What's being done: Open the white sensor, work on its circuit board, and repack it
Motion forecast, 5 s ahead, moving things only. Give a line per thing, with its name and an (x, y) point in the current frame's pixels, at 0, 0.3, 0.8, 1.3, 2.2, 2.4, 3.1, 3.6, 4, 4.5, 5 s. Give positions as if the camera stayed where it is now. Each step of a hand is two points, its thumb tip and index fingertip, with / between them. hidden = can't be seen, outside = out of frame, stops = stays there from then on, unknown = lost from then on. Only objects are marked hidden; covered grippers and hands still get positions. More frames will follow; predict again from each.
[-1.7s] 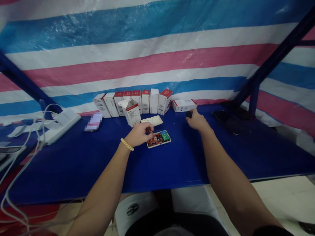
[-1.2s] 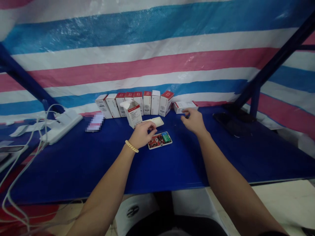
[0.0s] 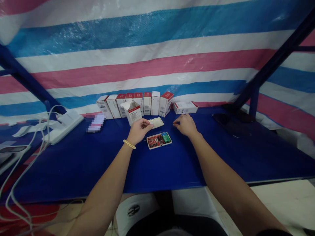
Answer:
red circuit board with battery: (158, 140) (158, 140) (158, 140) (159, 140) (159, 140) (159, 140) (159, 138) (158, 138) (159, 136) (159, 134) (159, 133)
white sensor base shell: (159, 143) (159, 143) (159, 143) (159, 144) (159, 144) (159, 144) (158, 143) (159, 142) (160, 140) (159, 137) (163, 137)
left hand: (153, 125)/(150, 125) (154, 126)/(151, 126) (151, 134)/(154, 132) (156, 141)/(156, 136) (157, 140)/(159, 139) (157, 141)/(159, 140) (156, 138)/(157, 137) (158, 143)/(160, 134) (157, 146)/(160, 133) (156, 141)/(161, 126) (158, 141)/(161, 124)
right hand: (175, 123)/(173, 123) (174, 124)/(173, 124) (168, 125)/(167, 123) (163, 149)/(159, 135) (163, 147)/(158, 133) (164, 147)/(158, 134) (163, 146)/(158, 133) (168, 144)/(162, 133) (167, 140)/(163, 129) (169, 135)/(167, 131) (164, 132)/(166, 130)

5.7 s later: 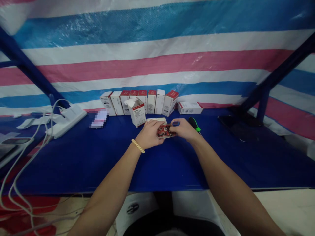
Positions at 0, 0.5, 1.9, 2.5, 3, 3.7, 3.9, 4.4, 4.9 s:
red circuit board with battery: (164, 130) (163, 132) hidden (173, 124) (167, 127) (175, 120) (180, 118) (194, 114) (197, 114)
white sensor base shell: (165, 136) (165, 136) (159, 124) (165, 139) stops
left hand: (162, 139)/(165, 123) (161, 139)/(166, 121) (162, 132)/(156, 110) (162, 148)/(164, 130) (158, 126)/(159, 129) (149, 118)/(150, 121) (145, 116)/(147, 119) (131, 111)/(133, 112) (126, 109)/(127, 112)

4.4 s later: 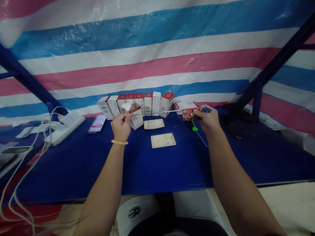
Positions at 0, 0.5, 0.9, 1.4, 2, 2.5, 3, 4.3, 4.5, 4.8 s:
red circuit board with battery: (190, 115) (192, 114) (190, 113) (187, 116) (174, 122) (164, 128) (161, 127) (161, 130) (160, 130) (158, 128)
left hand: (128, 114)/(130, 116) (123, 113)/(124, 116) (119, 110)/(122, 114) (117, 110)/(122, 119) (142, 118)/(140, 124) (153, 124)/(149, 128) (152, 122)/(150, 124) (162, 137)/(159, 122) (162, 136)/(160, 123) (158, 134)/(157, 122)
right hand: (192, 110)/(201, 112) (194, 109)/(202, 109) (194, 108)/(197, 106) (192, 107)/(194, 108) (177, 114)/(179, 115) (167, 118)/(169, 120) (165, 120)/(167, 121) (163, 122)/(164, 122) (162, 120)/(163, 122) (166, 115)/(167, 121)

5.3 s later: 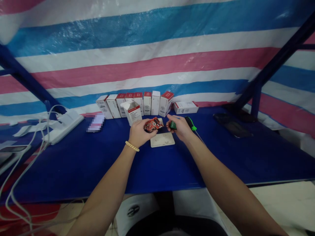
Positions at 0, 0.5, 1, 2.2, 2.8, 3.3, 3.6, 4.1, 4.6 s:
red circuit board with battery: (154, 125) (154, 126) (153, 125) (155, 123) (151, 123) (151, 123) (155, 123) (156, 125) (167, 120)
left hand: (156, 131)/(153, 121) (153, 129)/(153, 119) (149, 125)/(151, 125) (151, 121)/(145, 118) (151, 122)/(144, 118) (151, 122)/(144, 118) (153, 124)/(147, 118) (157, 127)/(150, 120) (157, 147)/(157, 128)
right hand: (165, 114)/(169, 122) (161, 128)/(161, 123) (164, 127)/(158, 128) (173, 111)/(164, 117) (158, 125)/(160, 116) (161, 120)/(163, 117) (162, 120)/(163, 118) (159, 121)/(161, 123) (171, 114)/(173, 117)

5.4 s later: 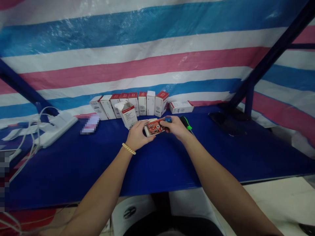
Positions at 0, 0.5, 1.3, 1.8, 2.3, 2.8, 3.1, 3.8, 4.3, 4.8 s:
red circuit board with battery: (155, 127) (153, 126) (151, 130) (152, 133) (150, 128) stops
right hand: (159, 122)/(160, 122) (157, 122)/(157, 124) (155, 126)/(154, 123) (156, 128)/(156, 125) (157, 122)/(157, 121) (160, 119)/(161, 117) (160, 119)/(162, 116) (159, 118)/(162, 126) (159, 118)/(160, 124) (160, 118)/(163, 128)

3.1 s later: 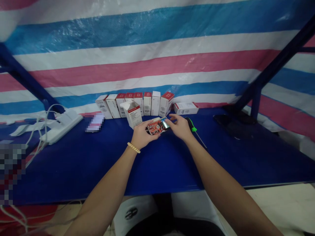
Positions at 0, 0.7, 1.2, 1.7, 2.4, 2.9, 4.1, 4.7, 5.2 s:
red circuit board with battery: (157, 127) (157, 129) (157, 128) (157, 129) (157, 132) (159, 140) stops
white sensor base shell: (157, 130) (159, 131) (158, 130) (158, 132) (158, 135) (159, 143) stops
left hand: (159, 134)/(154, 121) (159, 136)/(155, 121) (156, 134)/(154, 121) (159, 136)/(156, 122) (162, 137)/(159, 126) (163, 145)/(160, 136) (141, 125)/(145, 122) (145, 129)/(148, 125) (158, 135)/(157, 130)
right hand: (165, 119)/(166, 117) (165, 118)/(166, 127) (164, 119)/(165, 125) (165, 119)/(167, 129) (162, 123)/(162, 128) (163, 133)/(164, 137) (176, 121)/(173, 120) (175, 127)/(173, 127) (157, 128)/(158, 132)

